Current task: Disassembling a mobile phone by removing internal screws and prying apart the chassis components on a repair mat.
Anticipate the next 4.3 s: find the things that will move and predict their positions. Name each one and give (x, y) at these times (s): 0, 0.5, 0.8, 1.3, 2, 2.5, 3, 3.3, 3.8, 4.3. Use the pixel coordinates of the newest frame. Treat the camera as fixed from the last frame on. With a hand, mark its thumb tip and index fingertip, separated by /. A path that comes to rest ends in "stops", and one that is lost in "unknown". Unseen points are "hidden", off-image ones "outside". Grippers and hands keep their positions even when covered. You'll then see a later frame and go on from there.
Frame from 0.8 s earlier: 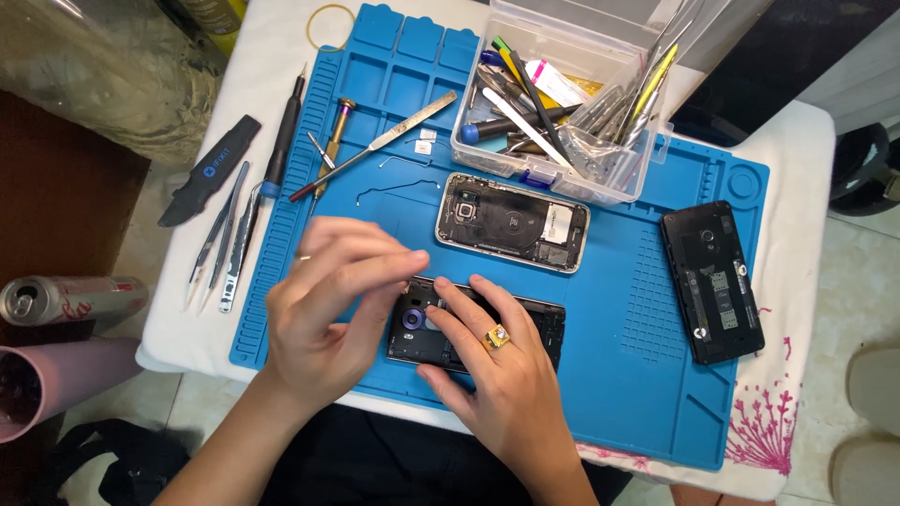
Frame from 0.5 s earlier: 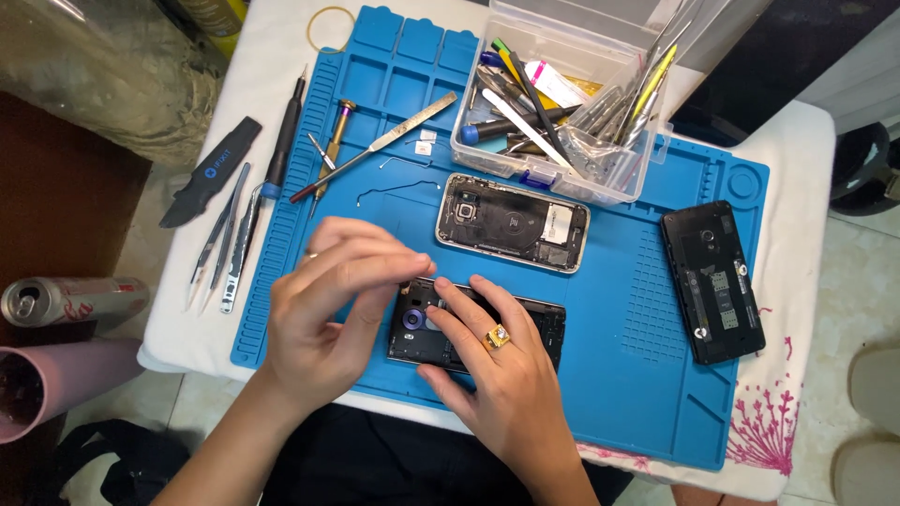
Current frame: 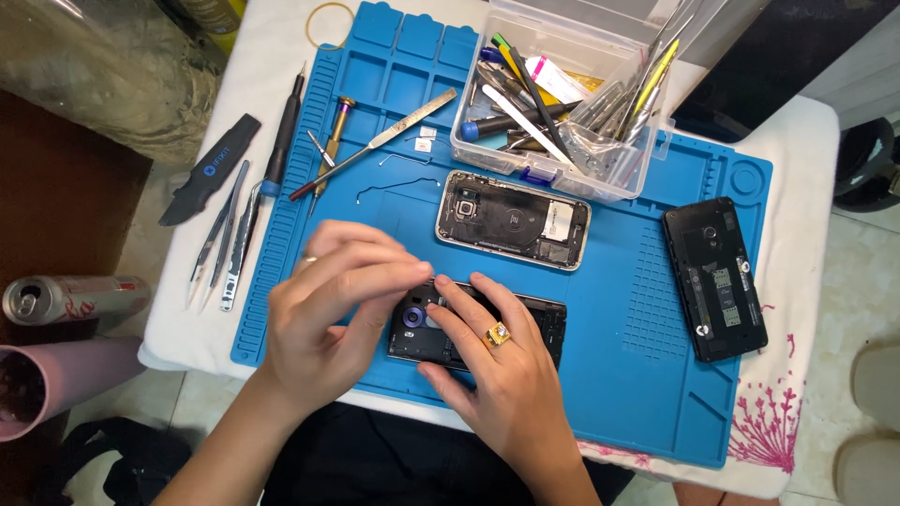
black precision screwdriver: hidden (324, 248) (299, 226) (317, 251) (407, 305) (408, 307) (418, 314) (407, 314) hidden hidden
left hand: (405, 284)/(422, 272) (324, 251)/(290, 210) (296, 225)/(258, 190) (313, 254)/(273, 215) (393, 311)/(374, 267) (399, 314)/(382, 274) (409, 319)/(386, 276) (402, 320)/(373, 276) (582, 334)/(594, 309) (603, 320)/(615, 301)
right hand: (421, 360)/(431, 309) (420, 360)/(430, 310) (422, 362)/(432, 309) (443, 344)/(458, 299) (458, 334)/(467, 328) (459, 332)/(467, 333) (449, 340)/(465, 326) (512, 357)/(536, 334) (551, 372)/(565, 348) (553, 369)/(568, 348)

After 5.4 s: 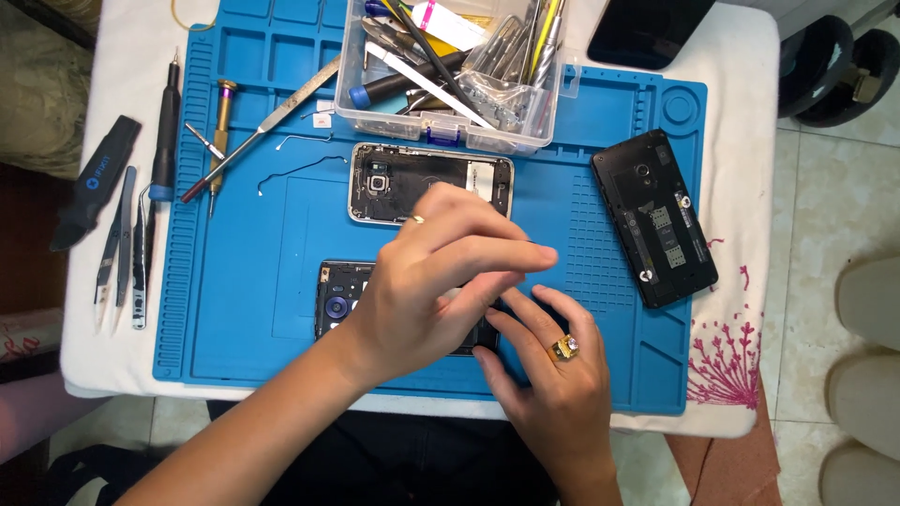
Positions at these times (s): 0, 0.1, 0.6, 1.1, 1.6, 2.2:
left hand: (519, 265)/(542, 256) (510, 271)/(545, 259) (512, 265)/(545, 259) (508, 269)/(545, 259) (519, 271)/(548, 262) (468, 271)/(478, 236)

